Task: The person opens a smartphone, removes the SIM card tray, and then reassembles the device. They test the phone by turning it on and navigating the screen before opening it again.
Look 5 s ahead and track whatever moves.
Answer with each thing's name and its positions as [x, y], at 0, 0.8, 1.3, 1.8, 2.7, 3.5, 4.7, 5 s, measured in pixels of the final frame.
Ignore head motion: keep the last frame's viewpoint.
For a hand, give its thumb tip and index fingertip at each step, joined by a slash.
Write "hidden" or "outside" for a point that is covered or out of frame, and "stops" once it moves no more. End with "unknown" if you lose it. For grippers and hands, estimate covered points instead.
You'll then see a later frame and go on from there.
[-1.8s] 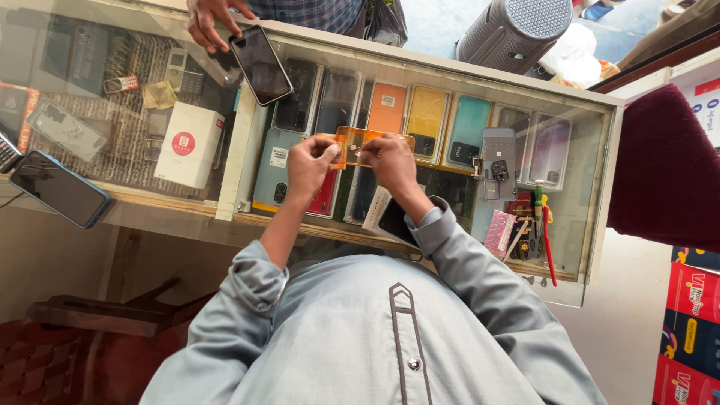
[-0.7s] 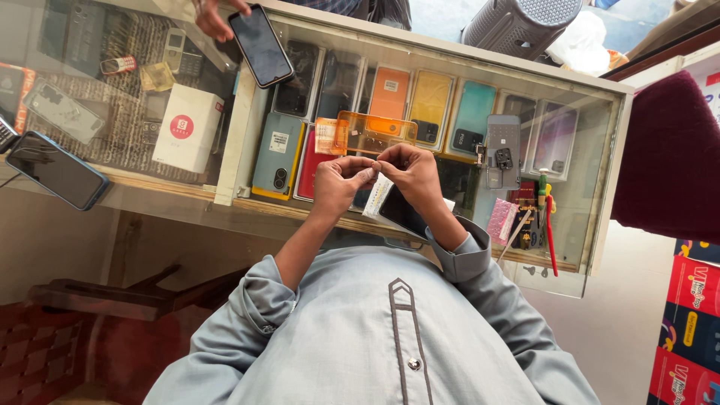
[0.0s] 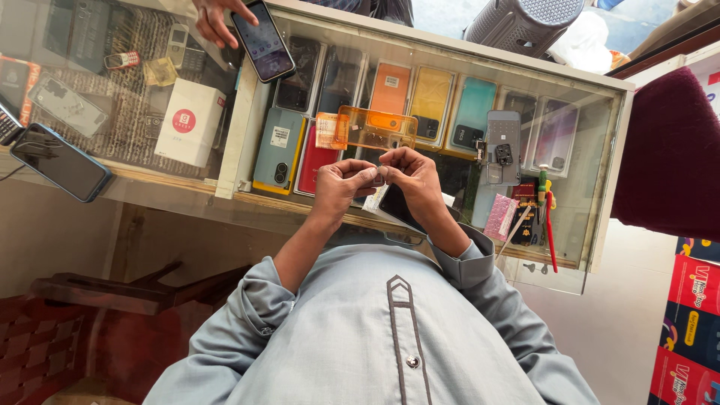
SIM card tray: [380, 175] [354, 182] [348, 164] [407, 157] [434, 183] [432, 184] [439, 183] [439, 185]
small SIM card: hidden hidden hidden [430, 172] [436, 183] [433, 185] [440, 186] [440, 188]
left hand: [373, 169]/[376, 168] [344, 175]/[345, 176] [341, 164]/[341, 166] [394, 159]/[395, 154] [418, 172]/[415, 175] [425, 180]/[423, 180] [434, 179]/[431, 178] [432, 178]/[431, 178]
right hand: [381, 169]/[382, 161] [357, 126]/[355, 122] [363, 126]/[367, 126] [442, 172]/[437, 167] [442, 181]/[441, 176] [437, 182]/[436, 180] [446, 181]/[442, 181] [450, 182]/[446, 179]

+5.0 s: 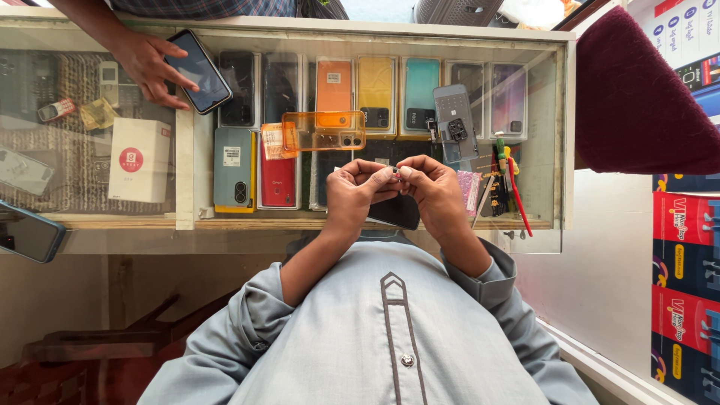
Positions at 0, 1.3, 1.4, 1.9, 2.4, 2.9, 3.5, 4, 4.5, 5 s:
SIM card tray: [396, 174] [402, 177] [403, 176] [401, 174] [401, 174] [402, 173] [402, 177] [404, 180] [400, 182] [404, 189]
left hand: [386, 169]/[386, 169] [394, 170]/[393, 169] [395, 171]/[394, 170] [396, 171]/[395, 171] [395, 171]/[394, 170] [397, 174]/[396, 166] [398, 174]/[398, 167] [399, 175]/[400, 170] [396, 177]/[398, 175] [384, 178]/[386, 174]
right hand: [406, 168]/[401, 166] [412, 169]/[407, 170] [413, 170]/[408, 171] [407, 171]/[404, 171] [407, 170]/[404, 169] [408, 169]/[407, 164] [415, 170]/[406, 168] [410, 176]/[409, 172] [405, 179]/[405, 179] [412, 187]/[411, 189]

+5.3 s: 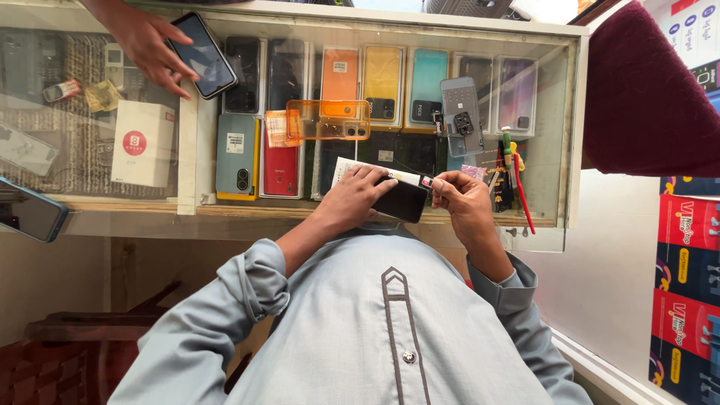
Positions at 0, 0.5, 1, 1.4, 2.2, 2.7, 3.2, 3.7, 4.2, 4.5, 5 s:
black smartphone: [394, 199] [389, 189] [353, 141] [350, 142] [355, 144] [356, 145] [351, 145] [391, 188] [381, 196] [370, 185] [385, 179]
SIM card tray: [426, 181] [431, 183] [382, 185] [378, 187] hidden hidden hidden hidden hidden hidden hidden
small SIM card: [426, 181] [431, 183] [382, 185] [378, 187] hidden hidden hidden hidden hidden hidden hidden
left hand: [378, 214]/[395, 176] [378, 211]/[380, 171] [373, 156]/[352, 135] [375, 157]/[347, 137] [386, 160]/[342, 137] [383, 160]/[345, 140] [358, 155]/[343, 142] [344, 176]/[357, 162] [370, 199]/[375, 194] [363, 191]/[369, 181] [381, 192]/[383, 177]
right hand: [437, 180]/[434, 180] [443, 181]/[440, 181] [393, 179]/[395, 181] [385, 181]/[387, 183] [381, 185]/[380, 185] [386, 185]/[380, 186] [388, 183]/[385, 176] [433, 156]/[422, 163] [399, 147]/[391, 157] [412, 163]/[395, 174] [419, 172]/[402, 177]

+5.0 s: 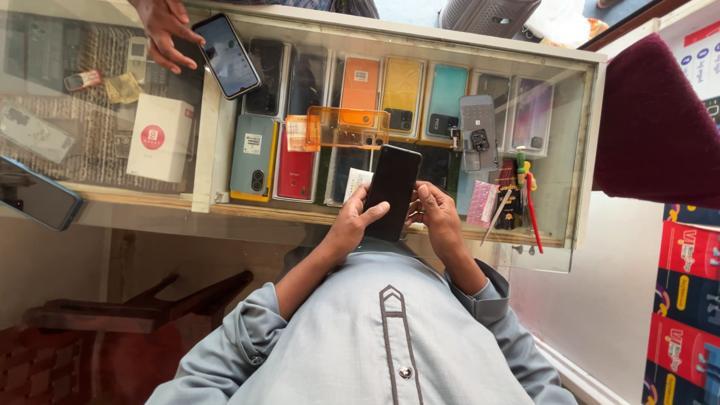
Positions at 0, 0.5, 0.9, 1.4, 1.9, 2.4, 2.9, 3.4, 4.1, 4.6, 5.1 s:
black smartphone: [391, 192] [409, 192] [398, 195] [389, 185] [395, 172] [388, 184] [403, 204] [395, 210] [398, 197] [386, 179] [394, 193]
left hand: [385, 204]/[388, 189] [405, 202]/[403, 190] [396, 196]/[394, 186] [388, 186]/[391, 172] [387, 173]/[398, 162] [383, 179]/[397, 167] [395, 199]/[410, 181] [383, 205]/[400, 190] [383, 198]/[403, 181] [374, 187]/[388, 158] [377, 193]/[394, 172]
right hand: [424, 187]/[406, 191] [438, 185]/[424, 186] [424, 184]/[412, 183] [415, 175]/[403, 173] [423, 174]/[413, 164] [421, 188]/[408, 171] [430, 206]/[394, 150] [426, 212]/[388, 156] [435, 188]/[390, 162] [406, 209]/[403, 168] [444, 171]/[452, 132]

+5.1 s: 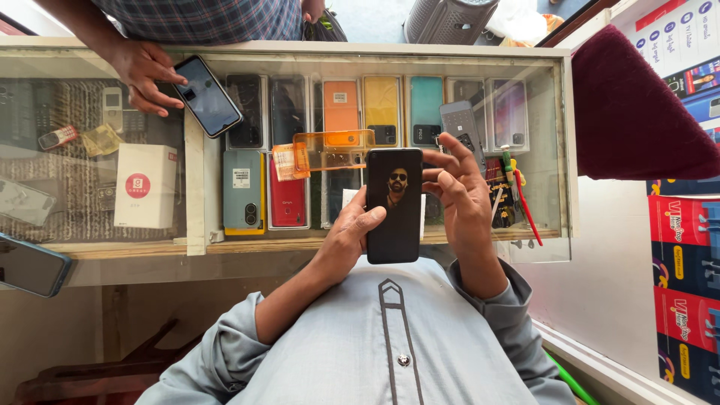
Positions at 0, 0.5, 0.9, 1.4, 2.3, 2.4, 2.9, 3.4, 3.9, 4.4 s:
left hand: [379, 208]/[390, 184] [369, 207]/[383, 177] [371, 212]/[382, 181] [375, 211]/[386, 180] [376, 214]/[388, 178] [377, 214]/[391, 178] [381, 222]/[394, 188] [383, 222]/[394, 189] [375, 215]/[387, 187] [363, 211]/[381, 187]
right hand: [440, 177]/[441, 138] [411, 198]/[393, 186] [418, 193]/[409, 174] [449, 243]/[477, 215] [444, 208]/[468, 167] [432, 198]/[444, 158] [395, 173]/[421, 126] [419, 171]/[417, 143] [418, 193]/[398, 188] [409, 201]/[392, 195]

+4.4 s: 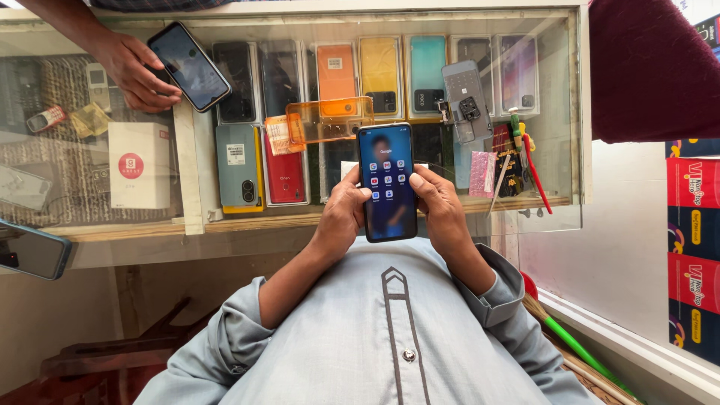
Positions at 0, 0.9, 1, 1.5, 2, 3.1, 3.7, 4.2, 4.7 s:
black smartphone: [387, 182] [378, 176] [374, 174] [364, 181] [335, 180] [333, 194] [352, 185] [377, 151] [377, 156]
flat white LCD box: [350, 171] [350, 171] [350, 171] [400, 172] [389, 175] [392, 191] stops
left hand: [365, 189]/[383, 163] [358, 164]/[375, 157] [355, 159]/[371, 158] [344, 168]/[353, 164] [313, 174]/[329, 165] [313, 191]/[326, 176] [334, 178]/[349, 168] [362, 176]/[373, 136] [359, 181]/[371, 145]
right hand: [413, 176]/[394, 172] [429, 166]/[402, 166] [421, 170]/[409, 162] [388, 202]/[410, 157] [391, 206]/[412, 159] [394, 122]/[400, 122] [363, 121]/[364, 119] [388, 184]/[396, 144] [391, 175]/[390, 150]

